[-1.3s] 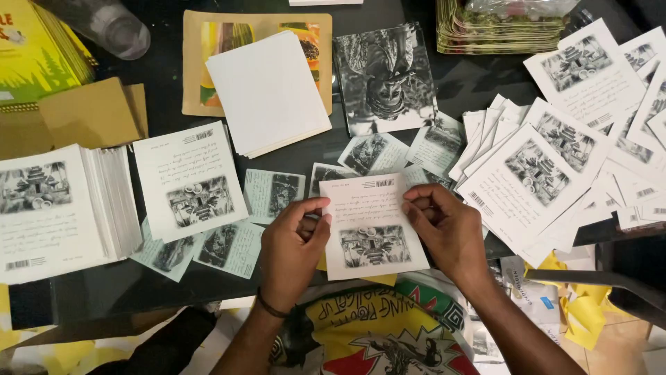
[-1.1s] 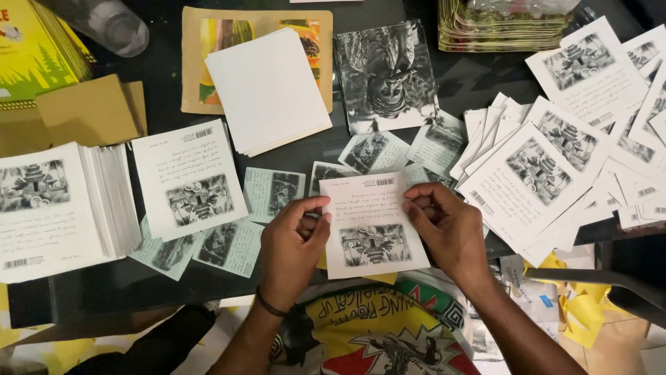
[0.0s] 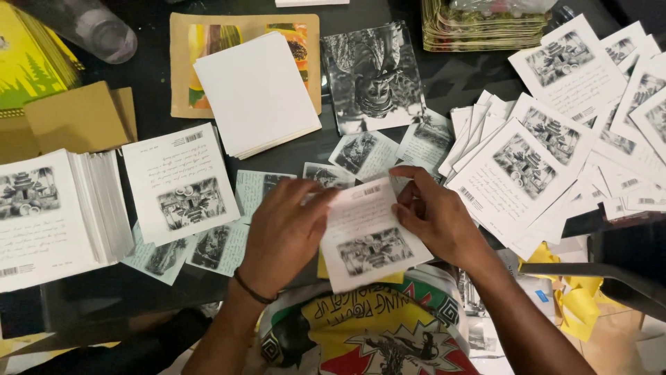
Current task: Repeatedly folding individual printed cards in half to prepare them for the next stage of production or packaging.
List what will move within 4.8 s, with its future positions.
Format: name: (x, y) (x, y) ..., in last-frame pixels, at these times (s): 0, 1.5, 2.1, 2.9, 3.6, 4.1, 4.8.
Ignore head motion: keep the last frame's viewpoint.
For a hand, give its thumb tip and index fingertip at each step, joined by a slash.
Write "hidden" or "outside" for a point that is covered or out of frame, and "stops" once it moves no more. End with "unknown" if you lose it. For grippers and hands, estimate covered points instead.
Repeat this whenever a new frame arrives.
printed card with temple picture: (371, 234) (372, 224) (368, 237) (500, 184) (508, 179) stops
printed card with temple picture: (181, 183) (181, 183) (181, 183) (181, 183) (172, 187) (167, 189) (336, 232)
blank white sheet: (257, 94) (257, 94) (257, 94) (257, 94) (257, 94) (252, 98) (327, 206)
yellow backing sheet: (364, 277) (234, 320) hidden hidden hidden hidden hidden
left hand: (327, 209)/(334, 192) (370, 288)/(362, 247) (355, 272)/(358, 256) (225, 229)/(211, 198) (212, 219)/(207, 212) (201, 217)/(198, 215) (345, 270)/(341, 276)
right hand: (399, 208)/(393, 172) (383, 188)/(391, 214) (346, 151)/(363, 174) (484, 144)/(507, 113) (272, 136)/(265, 133) (277, 138)/(275, 143) (375, 254)/(373, 232)

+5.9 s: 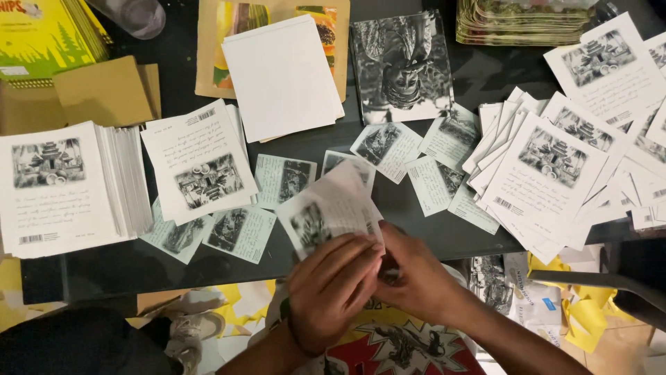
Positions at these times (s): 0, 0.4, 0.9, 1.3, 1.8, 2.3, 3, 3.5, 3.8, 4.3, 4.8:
printed card with temple picture: (331, 216) (332, 212) (334, 209) (334, 209) (330, 207) (333, 225) (360, 265) (392, 296) (419, 335) (399, 286) (375, 255)
blank white sheet: (343, 185) (343, 185) (343, 185) (343, 185) (343, 185) (343, 185) (343, 185) (343, 185) (334, 224) (356, 205) (356, 205)
white backing sheet: hidden hidden hidden hidden hidden (368, 227) (345, 238) (346, 263) hidden hidden hidden
left hand: (380, 260)/(379, 252) (375, 250)/(375, 240) (373, 252)/(371, 237) (367, 250)/(373, 241) (364, 248)/(368, 244) (337, 245)/(339, 244) (292, 226)/(299, 210) (373, 272)/(361, 268) (331, 240)/(314, 205) (319, 226)/(310, 182) (336, 258)/(316, 226)
right hand: (365, 278)/(360, 245) (380, 251)/(377, 248) (376, 246)/(377, 243) (375, 248)/(378, 244) (371, 260)/(375, 242) (406, 223)/(388, 222) (389, 244)/(386, 236) (424, 254)/(431, 252) (445, 312)/(444, 301) (410, 242)/(417, 245) (404, 228)/(407, 229)

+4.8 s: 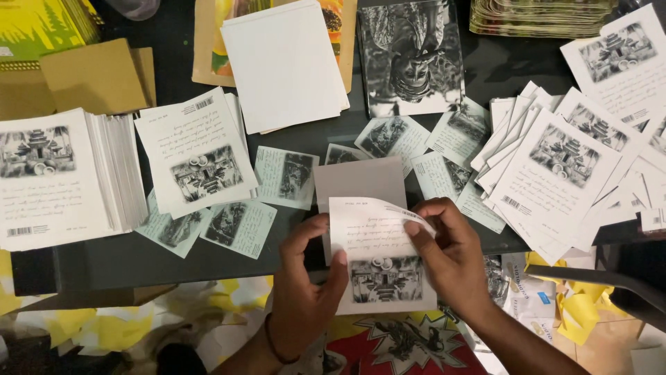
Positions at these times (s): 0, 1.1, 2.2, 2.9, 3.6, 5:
printed card with temple picture: (381, 255) (376, 240) (371, 207) (371, 204) (370, 203) (385, 237)
left hand: (339, 256)/(319, 223) (332, 230)/(330, 210) (327, 201)/(323, 185) (325, 198)/(322, 183) (323, 195)/(323, 183) (347, 227)/(384, 213)
right hand: (410, 226)/(413, 227) (419, 206)/(419, 204) (402, 175)/(399, 163) (401, 171)/(397, 164) (400, 170)/(398, 164) (404, 202)/(393, 171)

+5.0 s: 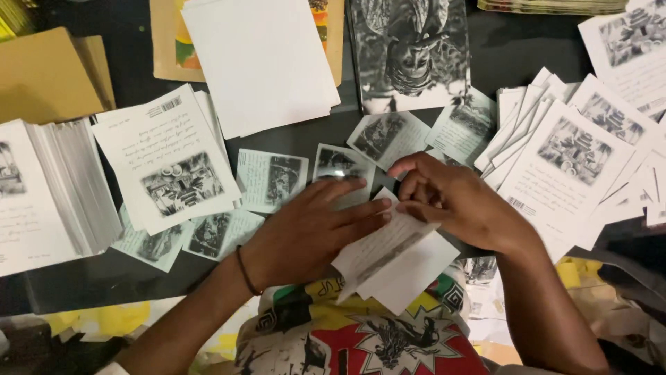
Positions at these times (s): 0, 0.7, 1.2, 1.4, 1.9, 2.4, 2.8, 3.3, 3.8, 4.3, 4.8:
printed card with temple picture: (385, 248) (376, 218) (372, 223) (375, 219) (375, 217) (372, 222) (368, 223) (383, 222) (427, 312) (432, 303) (366, 282)
black-and-white portrait photo: (410, 52) (410, 52) (410, 52) (410, 52) (410, 52) (410, 52) (410, 52) (410, 43) (413, 48) (418, 62) (371, 206)
white backing sheet: (411, 273) (359, 225) (378, 214) (401, 172) (418, 218) outside hidden hidden hidden hidden hidden
left hand: (343, 237)/(383, 223) (344, 287)/(353, 265) (346, 294)/(357, 271) (345, 296)/(359, 270) (345, 297)/(358, 274) (342, 297)/(357, 268) (340, 299)/(356, 271) (381, 289)/(393, 263) (373, 283)/(387, 267) (417, 289)/(413, 271) (330, 245)/(320, 230)
right hand: (404, 209)/(392, 175) (384, 243)/(402, 207) (416, 190)/(427, 182) (443, 146)/(456, 147) (484, 218)/(494, 183) (353, 155)/(375, 186) (310, 170)/(327, 189) (405, 120)/(413, 91) (411, 111)/(408, 110) (416, 117)/(413, 119) (383, 280)/(384, 264)

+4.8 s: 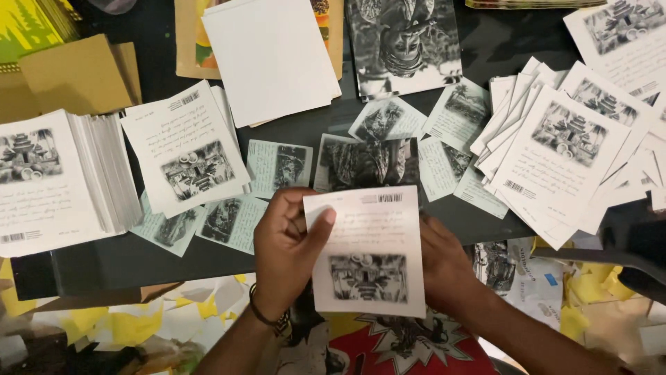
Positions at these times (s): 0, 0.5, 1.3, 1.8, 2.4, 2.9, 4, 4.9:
printed card with temple picture: (366, 251) (364, 219) (347, 192) (348, 190) (346, 188) (350, 189) (445, 259) (399, 221)
black-and-white portrait photo: (373, 187) (403, 162) stops
yellow backing sheet: hidden hidden hidden hidden hidden (400, 217) (374, 261) hidden
left hand: (332, 215)/(323, 204) (356, 194)/(339, 173) (398, 213)/(400, 191) (393, 212)/(395, 202) (391, 206)/(395, 203) (368, 217)/(368, 217) (413, 281)/(403, 254) (350, 213)/(353, 203)
right hand: (386, 262)/(387, 246) (392, 192)/(397, 188) (406, 198)/(397, 202) (395, 211)/(393, 209) (386, 214)/(389, 213) (412, 220)/(412, 214) (490, 217)/(486, 212) (434, 186)/(433, 190)

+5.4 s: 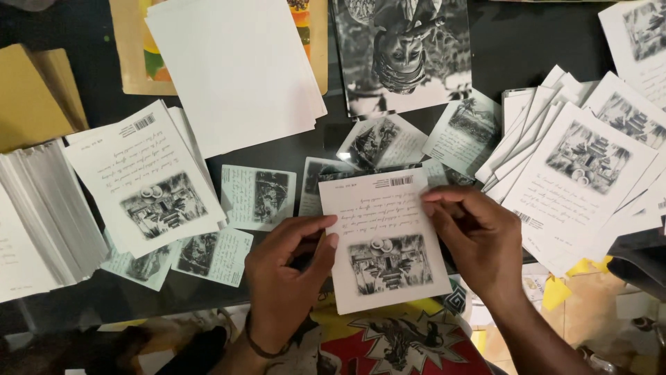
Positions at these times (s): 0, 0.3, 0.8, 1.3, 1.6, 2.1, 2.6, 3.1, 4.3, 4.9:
printed card with temple picture: (383, 241) (382, 232) (380, 229) (381, 228) (381, 228) (387, 246) (357, 227) (331, 243) (395, 252) (437, 280)
yellow backing sheet: hidden hidden hidden hidden hidden (327, 275) (403, 192) (469, 255) hidden hidden
left hand: (333, 237)/(332, 218) (330, 229)/(331, 210) (328, 227)/(329, 207) (328, 223)/(330, 206) (330, 221)/(325, 189) (347, 217)/(344, 183) (349, 271)/(308, 229) (378, 285)/(360, 260) (367, 291)/(377, 267) (404, 328)/(407, 319)
right hand: (430, 212)/(429, 197) (426, 203)/(425, 191) (425, 198)/(425, 189) (426, 197)/(423, 187) (426, 196)/(419, 177) (424, 210)/(436, 160) (416, 250)/(433, 234) (553, 271)/(575, 288) (325, 201)/(358, 225) (477, 249)/(476, 202)

